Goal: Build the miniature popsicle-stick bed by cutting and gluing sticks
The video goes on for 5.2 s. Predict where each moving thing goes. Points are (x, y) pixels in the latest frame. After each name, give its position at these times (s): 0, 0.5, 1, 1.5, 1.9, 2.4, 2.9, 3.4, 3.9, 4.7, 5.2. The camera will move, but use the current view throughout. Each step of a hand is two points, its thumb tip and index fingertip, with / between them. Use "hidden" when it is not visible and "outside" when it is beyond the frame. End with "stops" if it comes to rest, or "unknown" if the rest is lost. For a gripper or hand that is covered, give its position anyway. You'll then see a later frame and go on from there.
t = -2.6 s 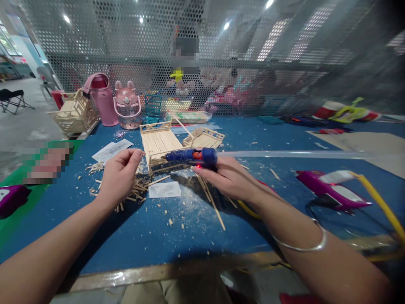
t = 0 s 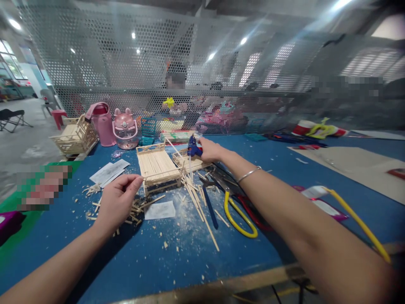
left hand: (140, 179)/(142, 183) (149, 186)/(148, 192) (135, 176)/(137, 171) (146, 187)/(145, 180) (146, 186)/(146, 180) (146, 185)/(146, 181) (145, 186)/(146, 180) (142, 180)/(152, 172) (161, 186)/(163, 160) (119, 138)/(123, 134) (151, 190)/(148, 180)
right hand: (195, 157)/(196, 145) (149, 191)/(148, 190) (160, 179)/(156, 181) (158, 179)/(154, 180) (156, 179)/(151, 179) (156, 180)/(150, 180) (161, 179)/(158, 173) (181, 192)/(179, 201) (170, 271)/(162, 186) (188, 162)/(179, 168) (166, 175)/(151, 161)

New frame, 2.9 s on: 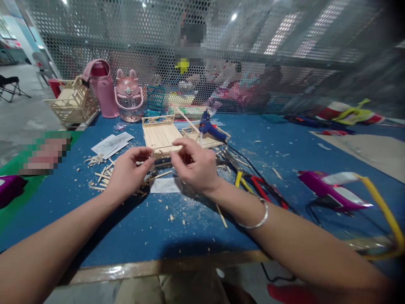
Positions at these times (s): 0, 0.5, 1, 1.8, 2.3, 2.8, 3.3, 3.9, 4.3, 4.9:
left hand: (153, 159)/(153, 153) (153, 147)/(163, 142) (182, 151)/(182, 122) (123, 94)/(128, 93) (159, 164)/(155, 153) (156, 161)/(155, 154) (157, 160)/(155, 153) (157, 155)/(155, 153) (156, 155)/(155, 154) (158, 160)/(155, 149)
right hand: (173, 151)/(169, 144) (207, 162)/(199, 173) unknown

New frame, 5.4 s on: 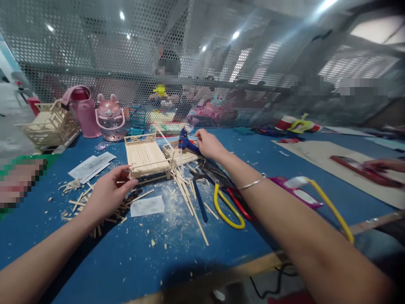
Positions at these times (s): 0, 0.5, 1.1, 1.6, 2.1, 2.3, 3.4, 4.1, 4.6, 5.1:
blue hot glue gun: (187, 143) (187, 143) (199, 120) (190, 160) (180, 165) (179, 164) (212, 132) (189, 128) (182, 137) (192, 140)
left hand: (138, 179)/(135, 170) (137, 180)/(133, 170) (134, 173)/(132, 165) (133, 171)/(132, 164) (135, 174)/(133, 165) (136, 175)/(133, 166) (139, 180)/(145, 175) (107, 155)/(109, 154) (119, 154)/(119, 157) (137, 151)/(138, 156)
right hand: (196, 140)/(195, 141) (193, 144)/(194, 136) (197, 123)/(195, 129) (187, 172)/(182, 179) (181, 175)/(167, 171) (179, 176)/(167, 171) (207, 139)/(205, 147) (186, 136)/(186, 132) (181, 145)/(184, 140) (190, 148)/(193, 144)

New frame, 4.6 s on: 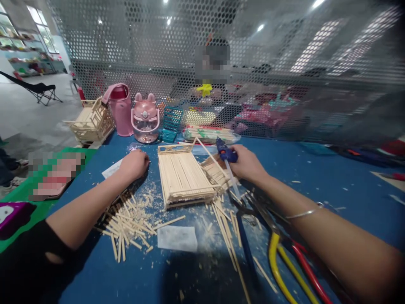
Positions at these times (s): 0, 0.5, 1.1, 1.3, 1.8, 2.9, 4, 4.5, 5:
blue hot glue gun: (225, 152) (239, 159) (235, 161) stops
left hand: (147, 161)/(147, 163) (171, 170)/(171, 174) (144, 186)/(146, 184) (141, 193)/(145, 196) (132, 188)/(126, 198) (191, 245)/(192, 241) (199, 244)/(199, 246) (200, 247)/(202, 243) (193, 246)/(200, 244)
right hand: (222, 161)/(227, 156) (234, 168)/(238, 162) (232, 171)/(232, 161) (244, 172)/(243, 153) (231, 215)/(222, 213) (200, 240)/(198, 248) (207, 233)/(200, 233) (210, 238)/(202, 246) (195, 248)/(196, 255)

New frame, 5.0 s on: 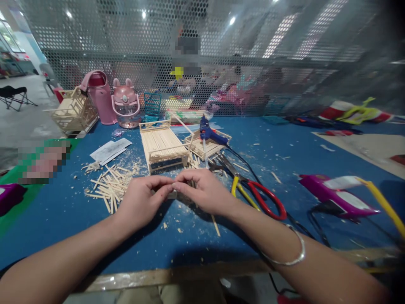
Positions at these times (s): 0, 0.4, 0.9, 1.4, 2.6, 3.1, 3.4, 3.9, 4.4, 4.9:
left hand: (173, 185)/(179, 186) (123, 200)/(132, 196) (140, 197)/(137, 173) (92, 190)/(96, 186) (98, 162)/(104, 163) (94, 153)/(94, 158) (72, 166)/(78, 164) (96, 180)/(102, 174) (87, 161)/(88, 164) (165, 186)/(165, 186)

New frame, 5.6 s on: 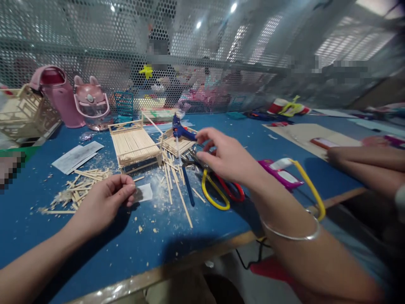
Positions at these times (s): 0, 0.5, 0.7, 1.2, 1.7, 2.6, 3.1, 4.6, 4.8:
left hand: (137, 183)/(134, 195) (142, 197)/(142, 203) (141, 198)/(144, 202) (137, 180)/(140, 188) (133, 192)/(135, 197) (128, 197)/(130, 201) (131, 205)/(130, 213) (128, 170)/(125, 172) (132, 174)/(130, 169)
right hand: (199, 150)/(194, 142) (174, 180)/(172, 183) (174, 178)/(175, 182) (138, 178)/(137, 183) (155, 201)/(151, 206) (155, 202)/(149, 206) (177, 168)/(176, 172) (164, 161)/(164, 166) (155, 172)/(158, 169)

